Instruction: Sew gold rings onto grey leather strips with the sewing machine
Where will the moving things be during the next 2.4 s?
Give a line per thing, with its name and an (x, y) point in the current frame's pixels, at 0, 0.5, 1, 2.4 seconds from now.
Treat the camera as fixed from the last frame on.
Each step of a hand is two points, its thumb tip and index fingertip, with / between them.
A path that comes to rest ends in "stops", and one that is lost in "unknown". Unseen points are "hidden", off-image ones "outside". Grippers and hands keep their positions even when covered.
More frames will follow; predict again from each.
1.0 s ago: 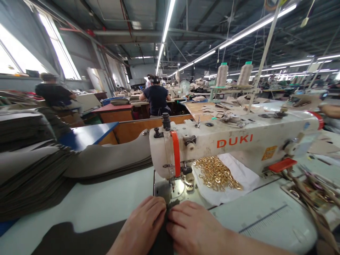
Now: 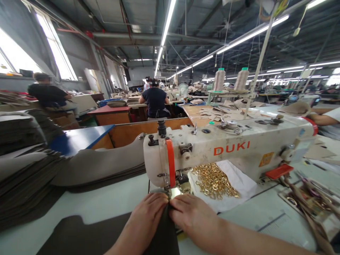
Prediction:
dark grey leather panel: (106, 238) (109, 230) (106, 235) (109, 230)
left hand: (164, 202)/(171, 206) (165, 195)/(170, 198) (166, 195)/(170, 200) (161, 201)/(168, 197)
right hand: (172, 222)/(173, 220) (175, 214)/(172, 214) (174, 218)/(170, 215) (171, 223)/(171, 223)

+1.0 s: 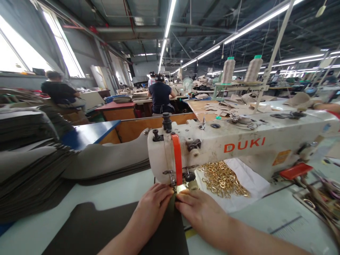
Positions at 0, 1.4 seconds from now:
left hand: (172, 191)/(176, 196) (167, 196)/(174, 193)
right hand: (180, 214)/(177, 211) (177, 219)/(177, 219)

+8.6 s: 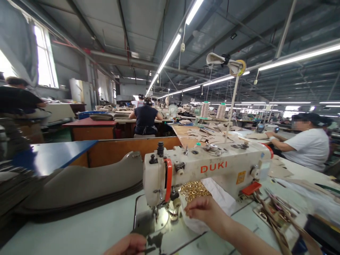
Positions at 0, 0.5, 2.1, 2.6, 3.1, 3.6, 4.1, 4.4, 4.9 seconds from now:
small grey leather strip: hidden (150, 248) (148, 247) (148, 249) (143, 252) outside outside outside (147, 249)
gold ring: (185, 210) (157, 245) (154, 243) (146, 251) (146, 251) (144, 254) outside (147, 252) (149, 248)
right hand: (183, 212)/(182, 215) (157, 246)/(156, 246) (155, 242)/(154, 240) (144, 253)/(147, 247) (145, 253)/(148, 249) outside outside outside outside

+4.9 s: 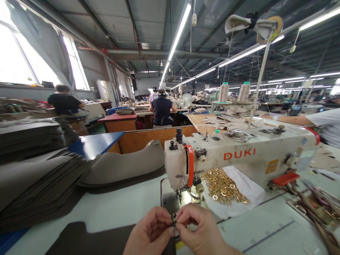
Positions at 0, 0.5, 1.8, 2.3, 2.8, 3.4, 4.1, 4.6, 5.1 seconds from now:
dark grey leather panel: (106, 244) (106, 244) (106, 244) (106, 244) (106, 244) outside outside outside outside
small grey leather strip: (174, 223) (173, 226) (177, 222) (178, 222) (179, 223) (182, 224) (182, 221) stops
left hand: (175, 231)/(169, 225) (169, 230)/(169, 231) (171, 224)/(177, 234) (172, 224)/(178, 232) (175, 224)/(179, 232) stops

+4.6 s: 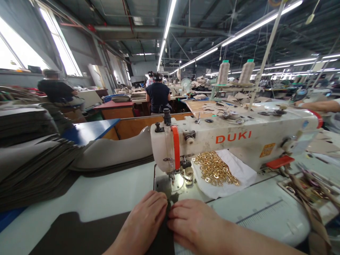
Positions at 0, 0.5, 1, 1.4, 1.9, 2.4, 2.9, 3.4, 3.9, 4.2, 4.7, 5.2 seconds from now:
dark grey leather panel: (104, 236) (101, 237) (100, 241) (108, 225) (120, 205) (120, 205) (117, 209) (120, 205) (117, 214) (116, 218) (117, 212) (119, 206)
small grey leather strip: (172, 200) (169, 201) (169, 203) (171, 194) (173, 183) (173, 182) (172, 184) (172, 182) (173, 184) (173, 185) (172, 183) (172, 181)
left hand: (165, 202)/(169, 211) (165, 203)/(170, 211) (159, 207)/(171, 208) (163, 196)/(173, 198) (165, 183)/(175, 185) (167, 180)/(175, 184) (166, 184)/(175, 187) (169, 181)/(175, 184) (169, 183)/(174, 186) (168, 187)/(174, 186) (165, 193)/(173, 186) (165, 189)/(172, 184)
right hand: (170, 239)/(168, 231) (170, 230)/(168, 224) (171, 224)/(167, 218) (174, 212)/(172, 208) (178, 197)/(176, 197) (178, 195)/(175, 195) (177, 200)/(175, 199) (178, 197)/(177, 197) (177, 199)/(175, 196) (176, 204)/(174, 202) (176, 204)/(176, 203) (176, 200)/(176, 200)

